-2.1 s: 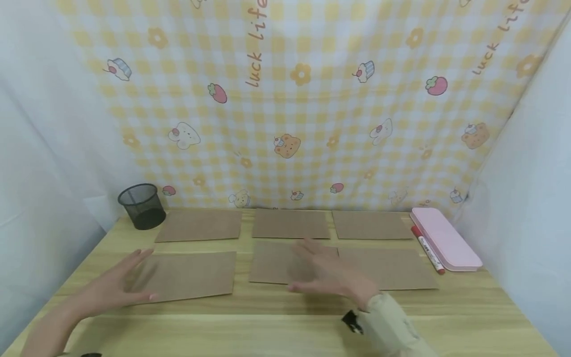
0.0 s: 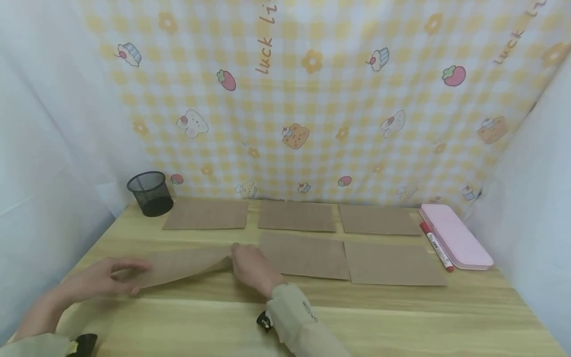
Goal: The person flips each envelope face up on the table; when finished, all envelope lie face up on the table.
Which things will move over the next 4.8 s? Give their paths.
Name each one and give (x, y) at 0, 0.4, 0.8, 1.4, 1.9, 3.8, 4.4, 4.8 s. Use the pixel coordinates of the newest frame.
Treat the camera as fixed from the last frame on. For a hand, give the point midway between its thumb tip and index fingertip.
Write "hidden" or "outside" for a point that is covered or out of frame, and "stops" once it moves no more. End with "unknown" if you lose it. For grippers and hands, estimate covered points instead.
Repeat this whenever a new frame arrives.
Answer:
brown paper envelope: (186, 265) (189, 262) (187, 253) (187, 240) (195, 251) (199, 258) stops
left hand: (136, 280) (138, 276) (130, 262) (139, 241) (149, 247) (139, 232) (177, 221) (175, 228)
right hand: (228, 261) (230, 251) (232, 241) (227, 234) (225, 245) (240, 228) (233, 231) (234, 219)

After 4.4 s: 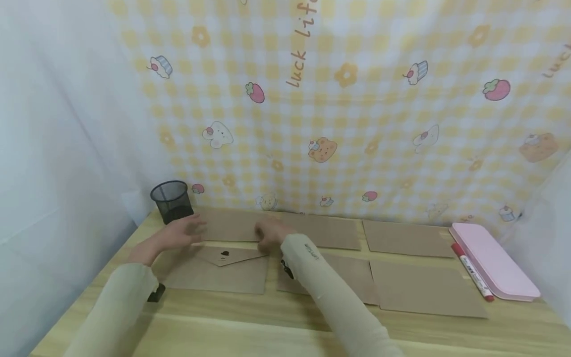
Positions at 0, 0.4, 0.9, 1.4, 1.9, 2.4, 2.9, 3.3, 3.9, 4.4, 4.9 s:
brown paper envelope: (227, 225) (227, 225) (231, 225) (232, 224) (232, 220) (234, 214) (236, 217) (237, 219) (232, 222) (233, 227) (234, 228)
left hand: (199, 231) (196, 238) (189, 230) (188, 228) (188, 220) (191, 212) (193, 212) (194, 215) (203, 221) (210, 230) (219, 228)
right hand: (255, 243) (256, 231) (265, 225) (266, 223) (263, 220) (268, 217) (271, 220) (269, 224) (262, 233) (262, 228) (302, 229)

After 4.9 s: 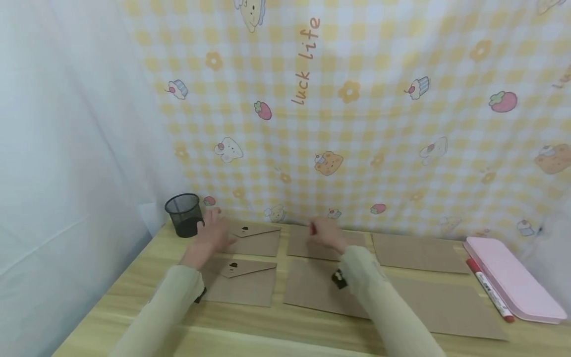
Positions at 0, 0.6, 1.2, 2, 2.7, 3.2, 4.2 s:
brown paper envelope: (327, 243) (327, 243) (331, 242) (332, 239) (332, 241) (332, 233) (331, 225)
left hand: (229, 238) (295, 238) (299, 245) (302, 245) (293, 237) (289, 232) (290, 220)
right hand: (309, 239) (363, 253) (355, 257) (359, 249) (367, 240) (363, 239) (364, 229)

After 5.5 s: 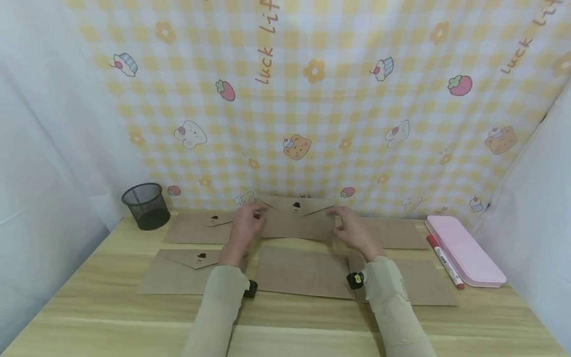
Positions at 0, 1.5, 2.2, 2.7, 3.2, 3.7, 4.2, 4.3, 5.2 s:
brown paper envelope: (297, 218) (298, 226) (303, 229) stops
brown paper envelope: (304, 273) (304, 273) (304, 273) (304, 273) (304, 273) (305, 272) (305, 272) (305, 270) (303, 259)
left hand: (262, 214) (261, 231) (267, 228) (258, 235) (260, 275) (269, 281) (267, 285) (267, 285) (253, 258)
right hand: (327, 223) (328, 237) (331, 242) (335, 232) (337, 253) (341, 298) (341, 290) (340, 287) (350, 266)

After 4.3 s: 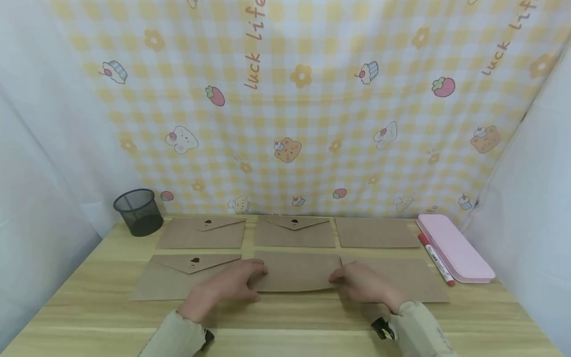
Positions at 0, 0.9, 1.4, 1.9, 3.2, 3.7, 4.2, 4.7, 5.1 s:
brown paper envelope: (298, 272) (296, 260) (297, 253) (296, 253) (296, 263) (296, 265) (295, 269) stops
left hand: (260, 287) (245, 261) (248, 256) (249, 256) (252, 265) (252, 268) (256, 271) stops
right hand: (333, 287) (342, 266) (338, 259) (338, 258) (335, 265) (335, 266) (326, 264) (322, 275) (322, 272)

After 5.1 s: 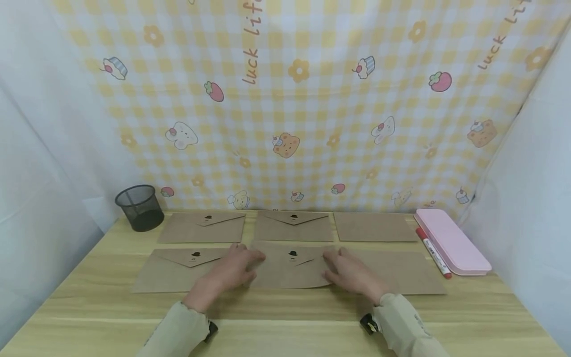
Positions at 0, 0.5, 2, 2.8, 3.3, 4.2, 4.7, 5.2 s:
brown paper envelope: (375, 227) (375, 227) (374, 227) (378, 222) (377, 220) (381, 213) (380, 215) (376, 220)
left hand: (256, 268) (256, 270) (348, 240) (345, 226) (338, 217) (348, 202) (346, 207) (342, 215)
right hand: (320, 265) (320, 267) (402, 238) (409, 228) (413, 225) (417, 211) (414, 217) (407, 221)

